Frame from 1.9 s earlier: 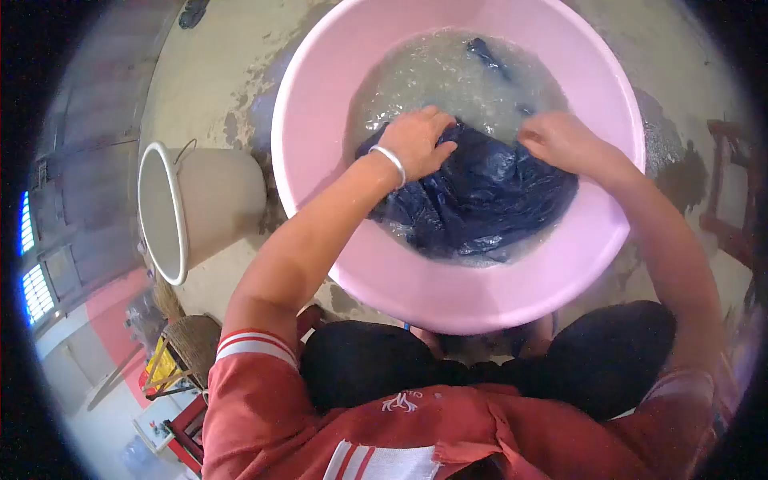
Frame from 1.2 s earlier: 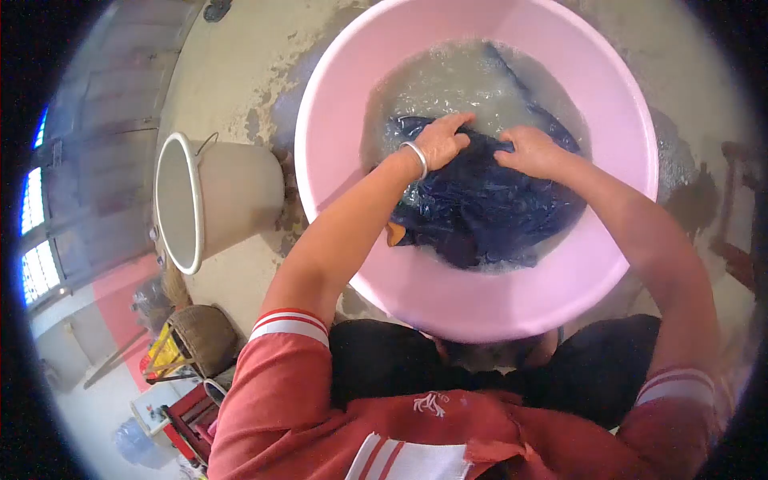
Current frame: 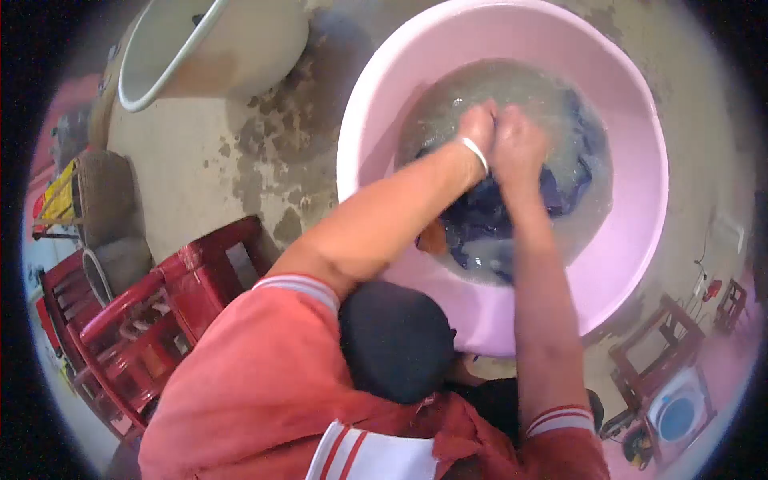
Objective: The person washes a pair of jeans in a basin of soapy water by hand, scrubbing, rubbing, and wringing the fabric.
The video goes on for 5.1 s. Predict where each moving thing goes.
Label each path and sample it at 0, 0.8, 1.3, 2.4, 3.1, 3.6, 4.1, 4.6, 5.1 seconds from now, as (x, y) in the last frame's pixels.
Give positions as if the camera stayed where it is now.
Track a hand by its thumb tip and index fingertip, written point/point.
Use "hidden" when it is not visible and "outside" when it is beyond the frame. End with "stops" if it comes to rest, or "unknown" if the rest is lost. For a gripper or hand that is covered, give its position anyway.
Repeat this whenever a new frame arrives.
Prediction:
dark blue jeans: (486, 210) (488, 195) (485, 209) (505, 164) (477, 213) (497, 203) (513, 176) (481, 204) (518, 164)
left hand: (490, 102)/(500, 111) (483, 94)/(499, 111) (491, 114)/(510, 125) (486, 95)/(495, 100) (500, 115)/(513, 131) (508, 120)/(511, 119) (497, 108)/(511, 113) (511, 106)/(518, 122) (509, 110)/(510, 103)
right hand: (506, 106)/(500, 122) (505, 156)/(506, 139) (517, 119)/(519, 129) (535, 168)/(544, 158) (488, 120)/(494, 130) (513, 103)/(510, 118) (557, 117)/(554, 112) (491, 106)/(491, 119) (571, 125)/(567, 124)

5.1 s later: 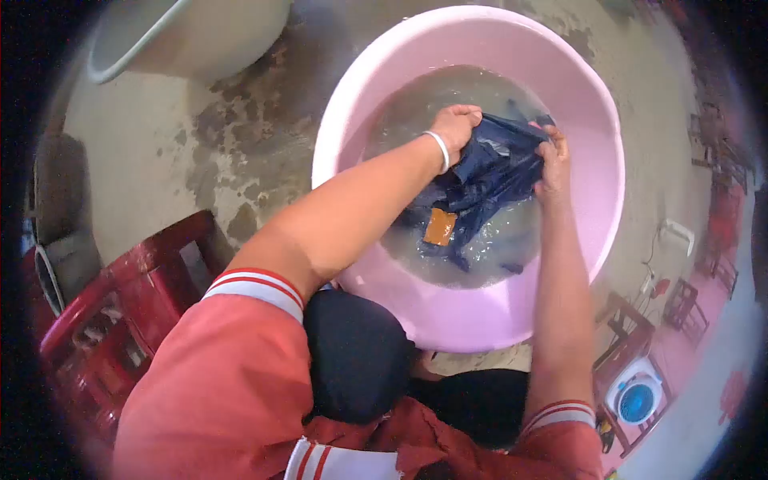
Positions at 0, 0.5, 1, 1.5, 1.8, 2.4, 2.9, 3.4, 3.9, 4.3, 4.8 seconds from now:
dark blue jeans: (486, 170) (447, 208) (468, 194) (465, 177) (424, 213) (450, 191) (458, 202) (547, 234) (460, 179) (442, 196) (437, 208)
left hand: (482, 118)/(483, 111) (472, 114)/(484, 125) (433, 199)/(429, 177) (494, 120)/(489, 124) (464, 114)/(474, 129) (465, 112)/(467, 113) (484, 121)/(488, 132) (534, 211)/(504, 189) (459, 92)/(469, 110) (448, 96)/(452, 109) (461, 113)/(450, 121)
right hand: (541, 138)/(539, 137) (468, 113)/(462, 131) (514, 175)/(520, 166) (509, 192)/(517, 170) (498, 122)/(498, 119) (471, 108)/(471, 109) (494, 115)/(496, 117) (613, 235)/(600, 238) (505, 146)/(508, 126) (475, 105)/(476, 113) (466, 97)/(465, 110)

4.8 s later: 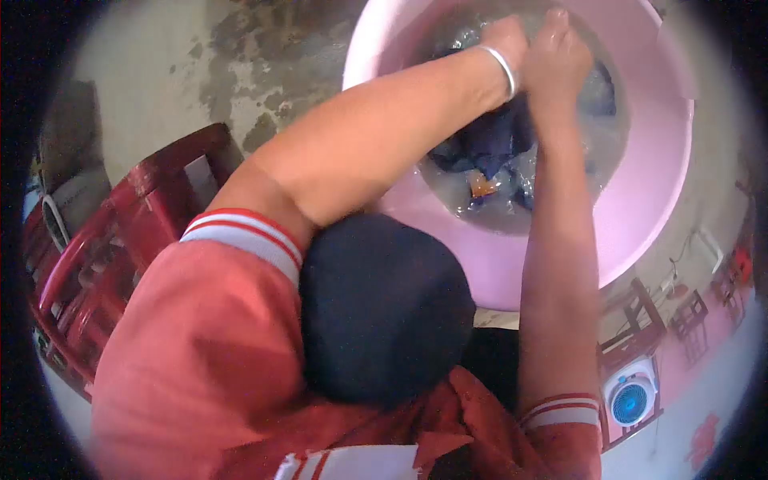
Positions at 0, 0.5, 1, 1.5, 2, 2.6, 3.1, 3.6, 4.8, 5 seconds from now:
dark blue jeans: (492, 138) (516, 108) (487, 138) (545, 167) (505, 114) (525, 137) (523, 106) (509, 132) (513, 141) (545, 126)
left hand: (534, 38)/(518, 45) (603, 76)/(587, 73) (537, 32)/(550, 48) (597, 132)/(589, 154) (513, 75)/(517, 58) (562, 81)/(552, 85) (538, 33)/(537, 41) (557, 32)/(566, 52) (553, 70)/(561, 80) (592, 58)/(589, 82)
right hand: (547, 19)/(541, 35) (579, 117)/(574, 118) (536, 44)/(539, 48) (588, 173)/(588, 184) (556, 96)/(562, 92) (596, 52)/(585, 63) (596, 81)/(596, 70) (563, 38)/(554, 51) (577, 71)/(569, 78) (598, 108)/(594, 108)

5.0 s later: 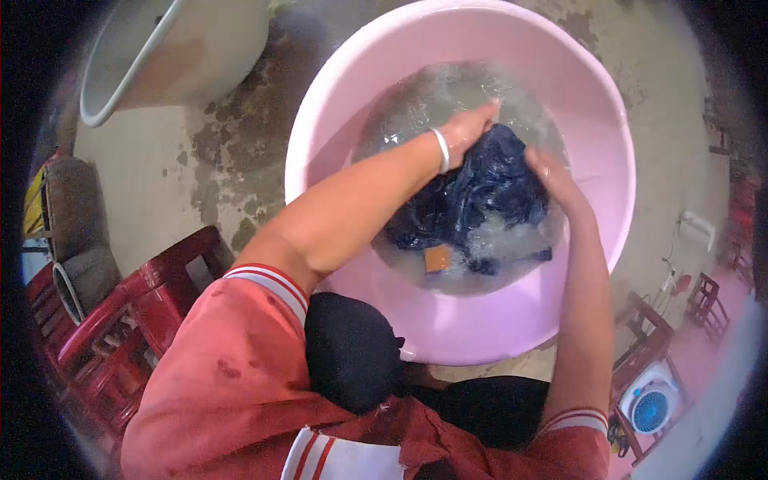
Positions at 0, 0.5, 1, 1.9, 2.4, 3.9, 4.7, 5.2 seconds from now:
dark blue jeans: (478, 190) (499, 176) (485, 204) (476, 217) (470, 212) (474, 219) (429, 208) (459, 169)
left hand: (502, 112)/(505, 135) (508, 107)/(509, 121) (496, 125)/(499, 141) (458, 216)/(446, 204) (442, 267)/(460, 239) (366, 199)/(387, 184) (455, 98)/(475, 131) (464, 99)/(468, 114)
right hand: (526, 154)/(527, 153) (574, 171)/(576, 145) (523, 111)/(526, 118) (519, 173)/(519, 179) (563, 225)/(565, 214) (536, 258)/(533, 253) (435, 174)/(446, 143) (511, 126)/(511, 132)

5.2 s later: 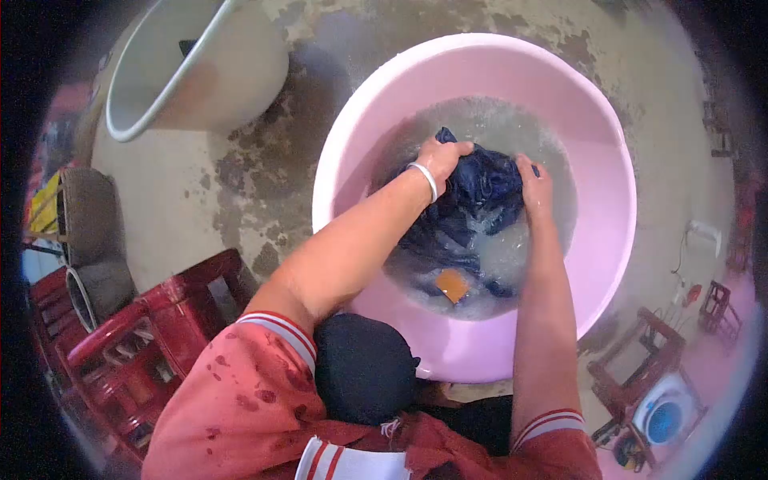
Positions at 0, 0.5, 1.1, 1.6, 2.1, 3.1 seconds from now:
dark blue jeans: (468, 198) (429, 244) (458, 228) (426, 250) (442, 240) (463, 240)
left hand: (470, 133)/(475, 146) (466, 147)/(460, 147) (497, 196)/(505, 174) (456, 137)/(467, 151) (498, 179)/(503, 184) (457, 296)/(455, 289)
right hand: (514, 155)/(515, 160) (429, 146)/(431, 147) (524, 190)/(521, 193) (453, 183)/(455, 172) (508, 161)/(508, 167) (549, 256)/(551, 248)

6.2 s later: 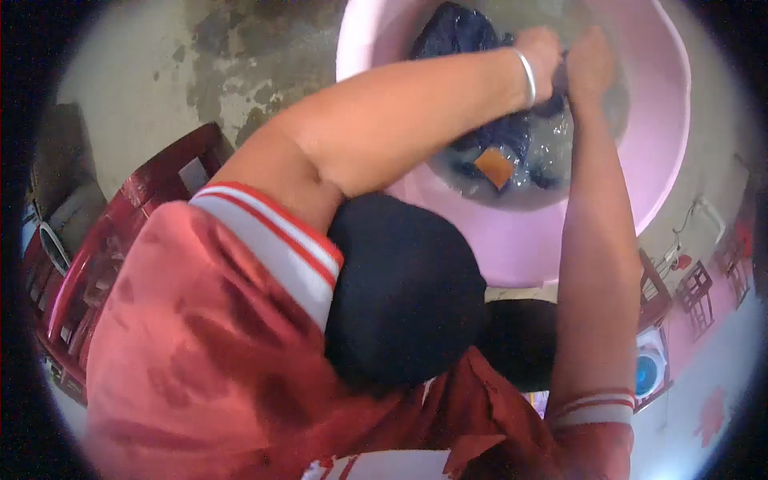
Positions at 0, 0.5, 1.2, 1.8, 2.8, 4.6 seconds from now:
dark blue jeans: (494, 134) (502, 98) (513, 73) (510, 108) (503, 111) (507, 116)
left hand: (543, 25)/(558, 32) (604, 58)/(593, 69) outside (544, 8)/(554, 29) (563, 20)/(569, 36) (576, 46)/(580, 64)
right hand: (562, 27)/(575, 25) (609, 35)/(601, 50) (599, 28)/(593, 20) (572, 14)/(566, 31) (579, 30)/(573, 38) (582, 25)/(579, 33)

